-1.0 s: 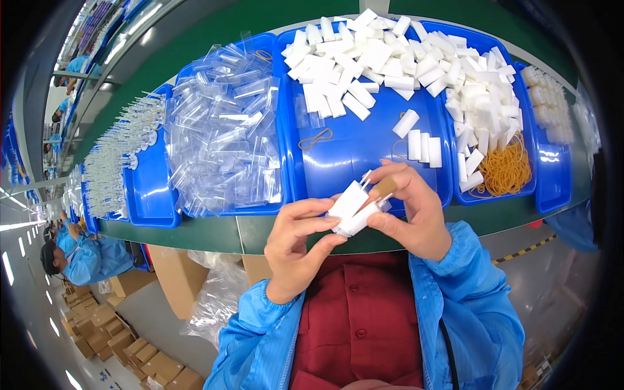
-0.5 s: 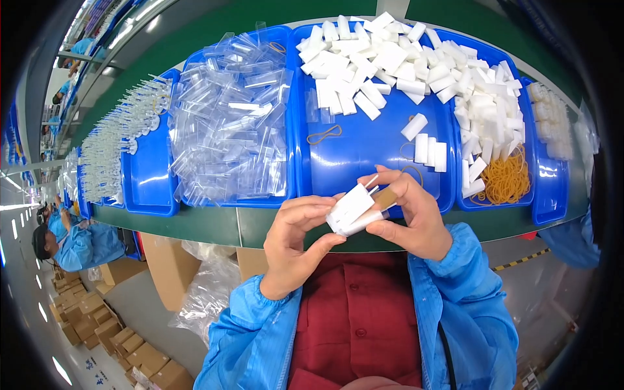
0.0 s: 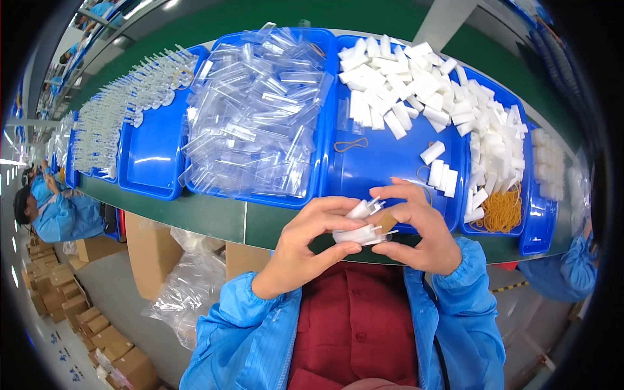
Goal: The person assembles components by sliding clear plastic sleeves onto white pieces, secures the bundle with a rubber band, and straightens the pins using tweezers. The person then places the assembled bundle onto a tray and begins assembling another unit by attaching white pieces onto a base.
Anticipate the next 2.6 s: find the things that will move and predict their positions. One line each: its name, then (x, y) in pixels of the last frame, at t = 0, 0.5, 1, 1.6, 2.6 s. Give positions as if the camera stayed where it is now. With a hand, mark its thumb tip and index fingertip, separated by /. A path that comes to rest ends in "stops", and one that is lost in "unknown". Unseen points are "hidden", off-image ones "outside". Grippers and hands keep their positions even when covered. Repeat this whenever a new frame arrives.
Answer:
pair of white plug adapters: (360, 224) (321, 217) (339, 209) (352, 212) (369, 214)
clear plastic sleeve: hidden hidden (372, 187) (379, 212) (364, 208)
left hand: (353, 246)/(357, 223) (321, 233)/(317, 212) (337, 227)/(333, 206) (349, 221)/(353, 209) (360, 242)/(355, 205)
right hand: (379, 247)/(381, 225) (318, 157)/(303, 148) (363, 186)/(378, 157) (368, 215)/(392, 194) (375, 237)/(386, 203)

